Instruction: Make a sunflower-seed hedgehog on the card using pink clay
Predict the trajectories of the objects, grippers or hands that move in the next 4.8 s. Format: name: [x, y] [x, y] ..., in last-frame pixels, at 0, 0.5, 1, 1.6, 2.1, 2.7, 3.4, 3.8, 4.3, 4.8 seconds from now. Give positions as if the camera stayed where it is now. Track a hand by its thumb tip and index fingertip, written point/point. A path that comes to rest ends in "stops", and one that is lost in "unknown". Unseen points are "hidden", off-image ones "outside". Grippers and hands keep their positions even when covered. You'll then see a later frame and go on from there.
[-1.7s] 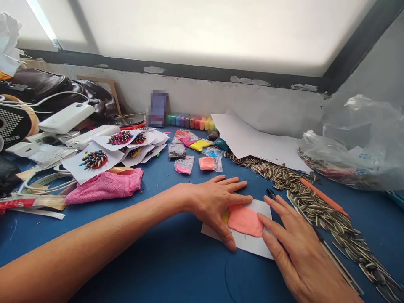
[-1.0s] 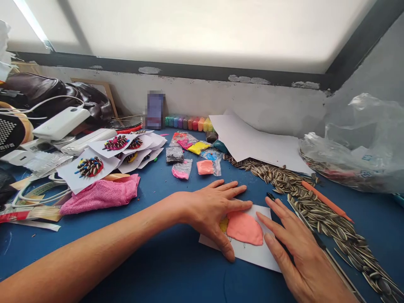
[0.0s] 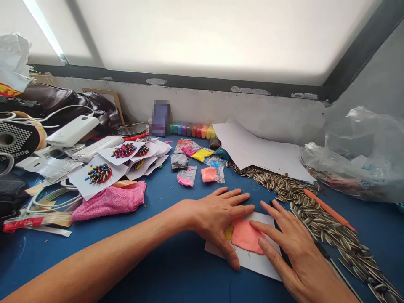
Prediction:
left hand: [243, 273]/[257, 208] [243, 273]/[257, 206] [243, 272]/[255, 206] [243, 271]/[255, 207] [241, 269]/[254, 205] [239, 268]/[251, 202] [234, 267]/[248, 207] stops
right hand: [259, 239]/[249, 220] [256, 235]/[246, 216] [263, 255]/[254, 226] [267, 257]/[262, 224] [268, 271]/[260, 232] [257, 266]/[246, 235] [259, 234]/[247, 236] [254, 228]/[236, 226] [248, 230]/[233, 226] [247, 232]/[234, 231]

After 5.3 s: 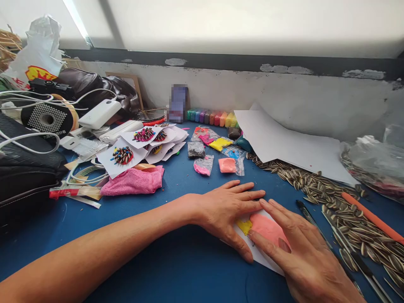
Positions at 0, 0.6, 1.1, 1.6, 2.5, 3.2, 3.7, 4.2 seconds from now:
white card with pink and yellow clay hedgehog: [267, 235] [268, 235] [268, 236] [268, 235] [269, 241] stops
right hand: [282, 244]/[252, 233] [274, 239]/[254, 228] [281, 238]/[257, 221] [285, 246]/[259, 231] [289, 231]/[264, 212] [271, 254]/[258, 229] [270, 263]/[256, 234] [269, 268]/[257, 239]

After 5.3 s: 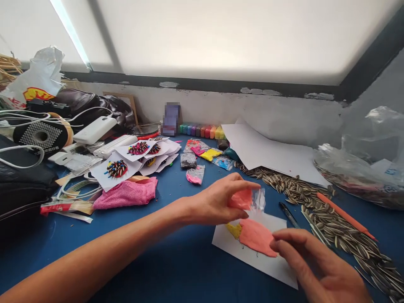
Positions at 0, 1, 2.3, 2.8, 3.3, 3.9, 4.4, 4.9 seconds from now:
small plastic bag of coral-pink clay: [246, 199] [269, 237] [269, 232] [268, 228] [257, 210] [223, 183] stops
small pinch of pink clay: hidden hidden hidden hidden [294, 237] hidden hidden [277, 226]
left hand: [247, 215]/[262, 188] [277, 261]/[284, 235] [287, 244]/[283, 227] [283, 244]/[273, 233] [262, 213]/[258, 213] [292, 261]/[300, 252] [285, 216]/[258, 220] [286, 223]/[275, 241]

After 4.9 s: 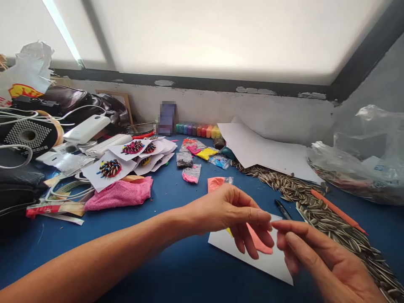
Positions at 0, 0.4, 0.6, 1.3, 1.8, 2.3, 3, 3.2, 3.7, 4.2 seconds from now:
white card with pink and yellow clay hedgehog: [252, 240] [252, 240] [252, 240] [252, 240] [242, 236] [236, 231] stops
small pinch of pink clay: [272, 222] [277, 225] [272, 227] [251, 235] [239, 240] [232, 234] [234, 235] [234, 235] hidden hidden
left hand: [281, 218]/[270, 237] [306, 234]/[302, 287] [309, 240]/[316, 291] [230, 226]/[247, 208] [224, 240]/[237, 225] [223, 235]/[233, 226] stops
right hand: [284, 237]/[270, 222] [273, 246]/[270, 217] [270, 249]/[274, 218] [268, 255]/[263, 249] [245, 239]/[240, 248] [238, 232]/[232, 236] [255, 242]/[234, 230] [248, 240]/[232, 228] [248, 245]/[234, 238] [253, 257]/[233, 242]

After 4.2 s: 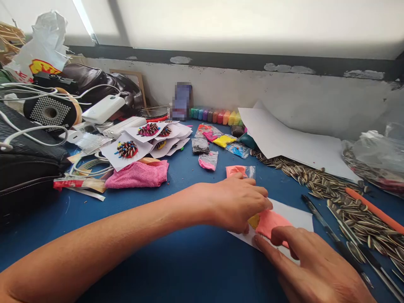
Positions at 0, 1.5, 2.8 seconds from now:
white card with pink and yellow clay hedgehog: [270, 228] [273, 231] [276, 236]
right hand: [282, 255]/[259, 236] [292, 255]/[265, 230] [318, 261]/[290, 231]

